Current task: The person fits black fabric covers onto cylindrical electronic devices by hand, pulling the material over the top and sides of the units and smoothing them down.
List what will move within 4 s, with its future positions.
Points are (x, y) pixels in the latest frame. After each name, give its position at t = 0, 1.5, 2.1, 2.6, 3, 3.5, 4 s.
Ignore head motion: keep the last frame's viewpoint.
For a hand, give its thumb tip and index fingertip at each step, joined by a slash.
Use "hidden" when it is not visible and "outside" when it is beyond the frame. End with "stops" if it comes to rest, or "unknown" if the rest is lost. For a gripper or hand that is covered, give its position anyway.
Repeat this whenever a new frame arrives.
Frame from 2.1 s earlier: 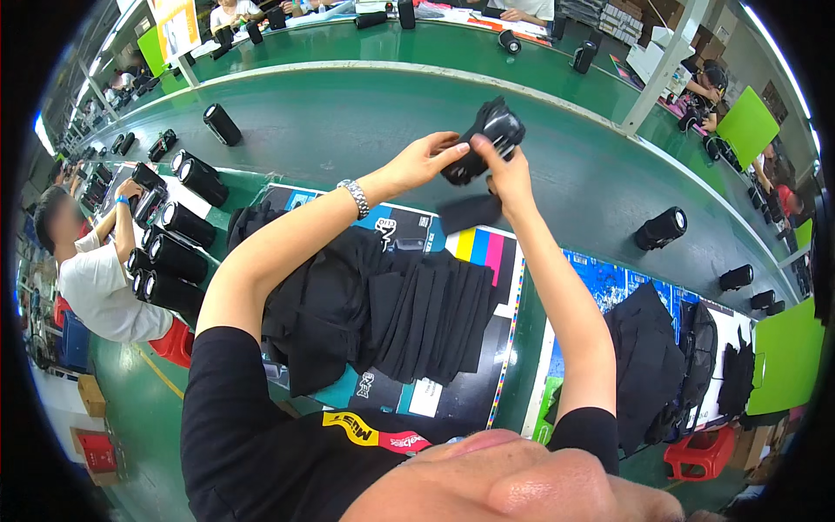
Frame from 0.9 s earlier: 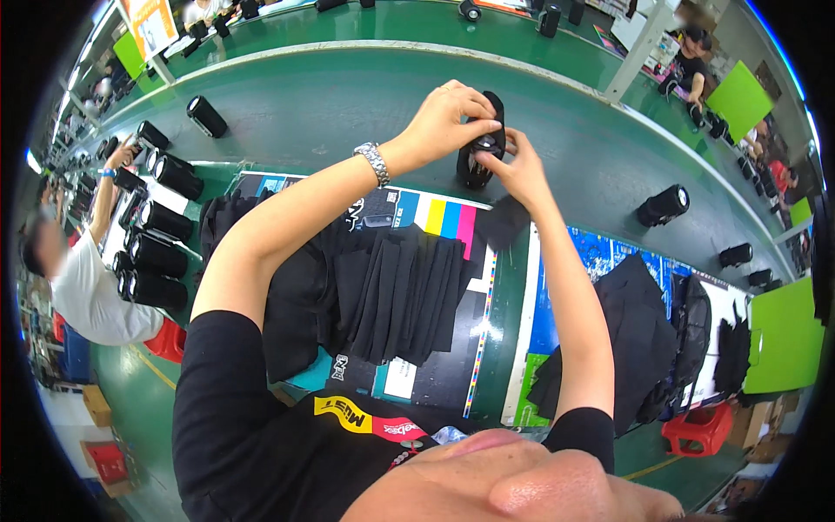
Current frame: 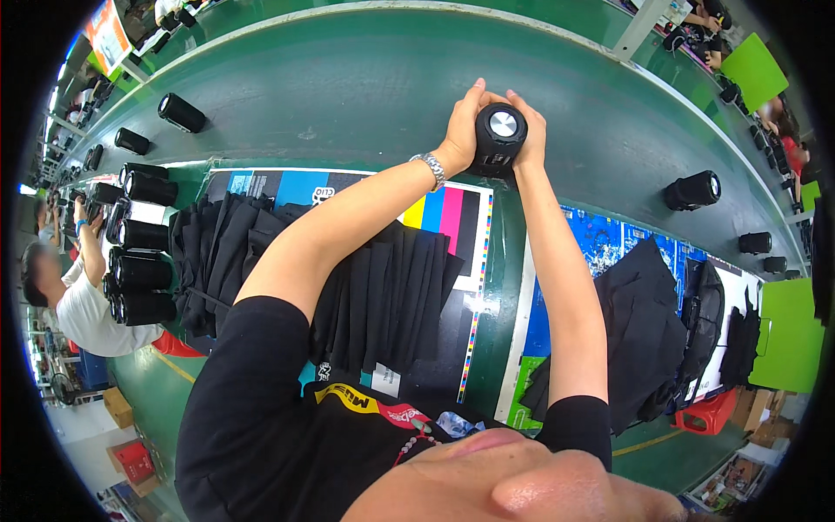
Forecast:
black cylindrical speaker: (497, 138) (360, 385) stops
black cylindrical speaker: (181, 112) (271, 110) (371, 104) (395, 96) stops
black fabric cover: (497, 146) (344, 399) stops
black fabric cover: hidden (598, 264) (606, 324) (409, 290) (368, 227) (380, 261) (397, 150)
left hand: (478, 78)/(510, 106) (241, 111)/(222, 98) (379, 96)/(351, 67) (427, 246)/(436, 249) (362, 215)/(372, 188) (346, 222)/(383, 214) (371, 116)/(378, 111)
right hand: (515, 91)/(504, 101) (708, 206)/(674, 218) (729, 286)/(695, 300) (461, 159)/(422, 204) (432, 157)/(405, 155) (401, 229)/(398, 212) (429, 115)/(437, 106)

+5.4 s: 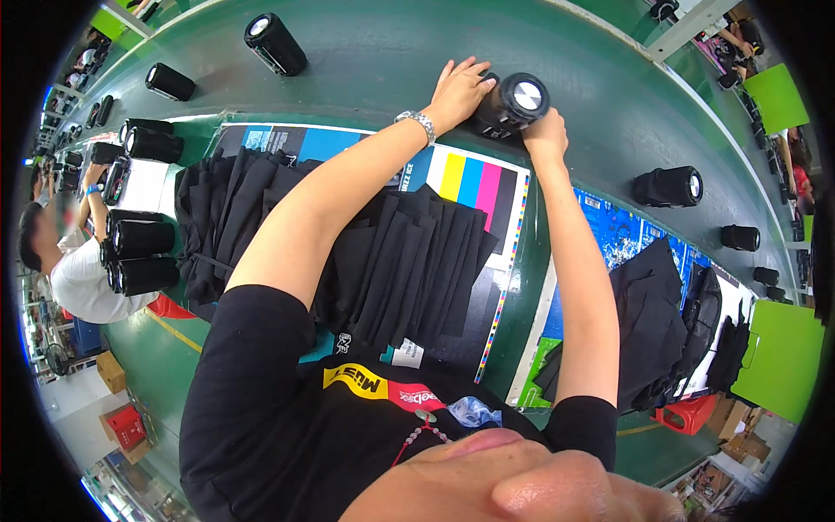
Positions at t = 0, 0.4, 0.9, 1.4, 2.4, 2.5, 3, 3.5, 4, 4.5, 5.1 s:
black cylindrical speaker: (510, 106) (512, 106) (546, 90) (552, 118) (577, 127) (576, 131) (590, 131) (685, 194) stops
black fabric cover: (505, 111) (513, 117) (564, 64) (579, 93) (585, 112) (574, 138) (586, 135) (681, 194) stops
black fabric cover: hidden hidden hidden hidden hidden hidden hidden (464, 245) (508, 241) (499, 267) (458, 259)
left hand: (490, 83)/(490, 72) (550, 85)/(533, 51) (500, 63)/(491, 55) (559, 87)/(546, 74) (563, 58)/(586, 93) (559, 72)/(582, 99) (574, 74)/(580, 100) (444, 218)/(444, 194) (454, 236)/(444, 207) (492, 229)/(505, 207) (448, 215)/(470, 221)
right hand: (528, 114)/(529, 110) (530, 108)/(531, 109) (516, 86)/(549, 70) (522, 108)/(559, 99) (604, 83)/(577, 84) (592, 95)/(572, 95) (621, 114)/(607, 118) (463, 235)/(478, 227) (570, 229)/(552, 197) (514, 262)/(517, 212) (505, 262)/(496, 252)

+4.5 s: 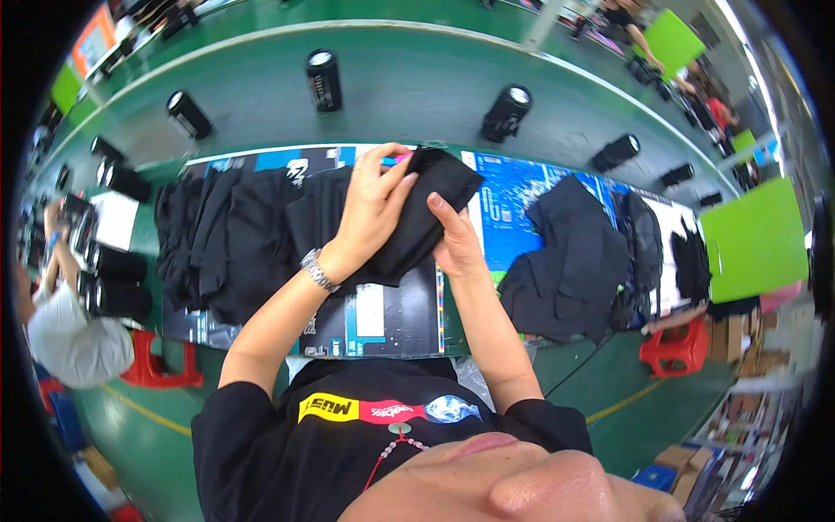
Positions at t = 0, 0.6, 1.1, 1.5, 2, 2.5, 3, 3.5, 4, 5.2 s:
black cylindrical speaker: (324, 81) (324, 81) (324, 81) (324, 81) (324, 81) (324, 81) (413, 82) (416, 89) (416, 76) (455, 97)
black fabric cover: (424, 209) (378, 194) (366, 214) (394, 167) (377, 69) (391, 83) (427, 97) (421, 108) (419, 98) (448, 110)
black fabric cover: hidden (427, 254) (416, 269) (461, 191) (414, 106) (423, 129) (452, 136) (434, 144) (426, 142) (451, 143)
left hand: (409, 177)/(413, 156) (371, 156)/(388, 162) (380, 170)/(387, 138) (374, 155)/(389, 151) (358, 56)/(359, 52) (373, 63)/(375, 72) (418, 78)/(425, 88) (405, 93)/(404, 95) (394, 43)/(425, 63) (431, 61)/(454, 83)
right hand: (432, 194)/(428, 170) (424, 192)/(415, 187) (402, 214)/(393, 210) (445, 142)/(445, 142) (407, 57)/(416, 53) (411, 83)/(415, 94) (450, 90)/(454, 98) (438, 102)/(445, 105) (425, 87)/(433, 97) (445, 108)/(466, 107)

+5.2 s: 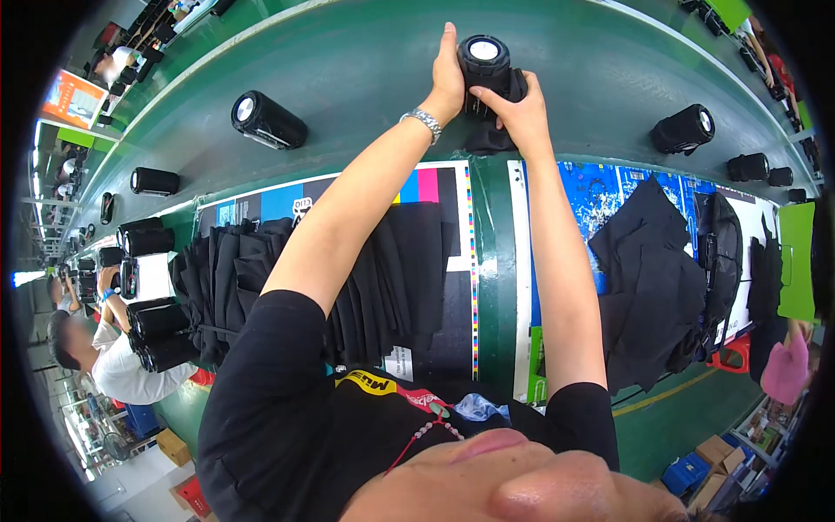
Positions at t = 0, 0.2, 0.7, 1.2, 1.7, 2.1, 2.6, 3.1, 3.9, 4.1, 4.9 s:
black cylindrical speaker: (484, 76) (496, 76) (494, 54) (479, 90) (502, 94) (529, 99) (541, 103) (588, 146) stops
black fabric cover: (484, 82) (498, 86) (492, 38) (474, 89) (504, 73) (534, 91) (541, 111) (584, 149) stops
black fabric cover: (491, 134) (495, 135) (530, 106) (500, 142) (523, 154) (589, 134) (568, 80) (624, 123) (420, 183) (410, 185) (427, 75)
left hand: (444, 25)/(484, 48) (450, 32)/(482, 45) (358, 41)/(408, 29) (470, 42)/(472, 49) (491, 53)/(492, 48) (484, 23)/(501, 28) (492, 60)/(523, 74) (445, 31)/(473, 49) (380, 138)/(397, 135) (364, 138)/(399, 141) (381, 54)/(373, 54)
right hand: (475, 89)/(505, 80) (479, 93)/(509, 84) (497, 64)/(519, 22) (474, 89)/(501, 50) (508, 75)/(512, 85) (576, 74)/(576, 75) (554, 65)/(547, 72) (672, 98)/(650, 100) (430, 164)/(417, 149) (422, 167)/(415, 152) (452, 46)/(448, 23)

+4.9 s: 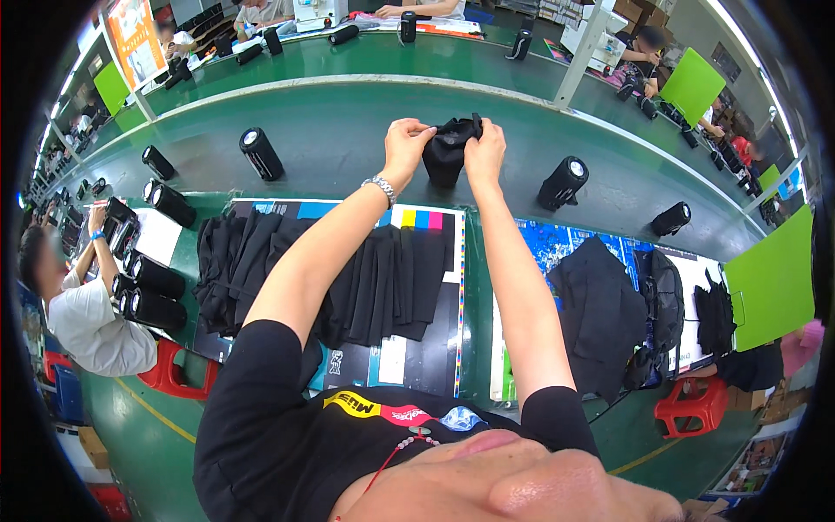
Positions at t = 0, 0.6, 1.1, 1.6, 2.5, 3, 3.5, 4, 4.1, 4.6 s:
black cylindrical speaker: (444, 167) (444, 167) (471, 171) (490, 178) (447, 160) (453, 166) (463, 162) (471, 164) (474, 162) (478, 167)
black fabric cover: (447, 147) (457, 153) (469, 180) (486, 186) (445, 144) (457, 160) (463, 153) (473, 162) (475, 161) (482, 160)
black fabric cover: hidden (484, 191) (491, 198) (481, 201) (458, 210) (471, 210) (486, 206) (492, 200) (495, 201) (506, 195)
left hand: (422, 126)/(415, 125) (449, 131)/(450, 143) (465, 153)/(466, 148) (471, 131)/(467, 135) (429, 126)/(432, 119) (462, 134)/(451, 142) (474, 126)/(461, 127) (484, 130)/(475, 128) (484, 129)/(475, 127) (502, 139)/(488, 136)
right hand: (468, 130)/(469, 115) (471, 153)/(473, 157) (485, 164)/(488, 165) (492, 176)/(493, 173) (434, 175)/(459, 151) (452, 161)/(473, 153) (464, 157)/(474, 158) (471, 155)/(478, 156) (471, 156)/(479, 155) (481, 149)/(488, 154)

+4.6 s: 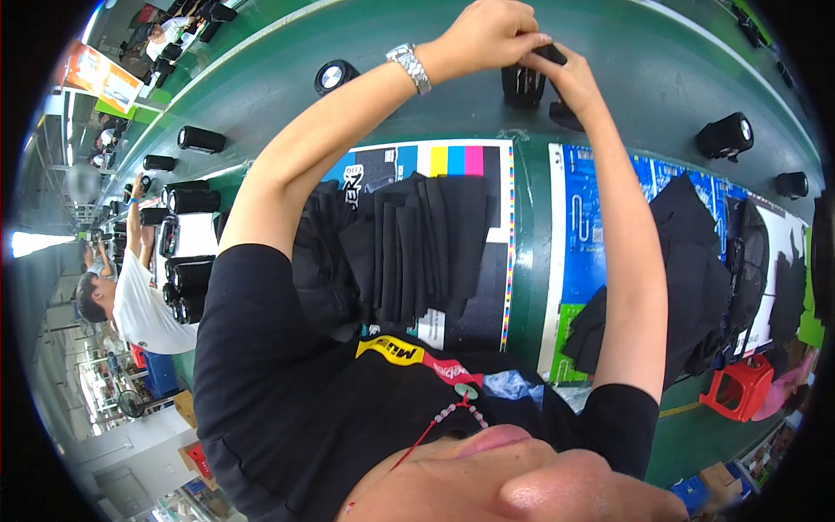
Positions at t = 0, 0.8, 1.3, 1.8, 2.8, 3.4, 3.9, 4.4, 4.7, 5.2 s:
black cylindrical speaker: (523, 78) (549, 75) (578, 79) (595, 116) stops
black cylindrical speaker: (337, 78) (337, 78) (337, 78) (337, 78) (337, 78) (337, 78) (337, 78) (337, 78) (337, 78) (527, 78)
black fabric cover: (527, 68) (552, 57) (578, 86) (593, 120) stops
black fabric cover: (565, 115) (578, 97) (606, 63) (560, 168) (466, 195) (464, 205) (482, 100) (486, 42) (505, 57) (525, 74)
left hand: (548, 41)/(527, 39) outside/(545, 16) (534, 31)/(563, 55) (511, 149)/(512, 124) (439, 141)/(453, 138) (444, 155)/(466, 165) (449, 77)/(456, 71) (458, 28)/(465, 29) (479, 51)/(478, 59) (519, 51)/(523, 58)
right hand: (522, 55)/(536, 58) (588, 28)/(577, 39) (590, 46)/(585, 59) (607, 100)/(571, 102) (488, 180)/(480, 162) (460, 189)/(458, 181) (500, 77)/(502, 66) (508, 23)/(509, 29) (521, 35)/(523, 50) (542, 57)/(547, 69)

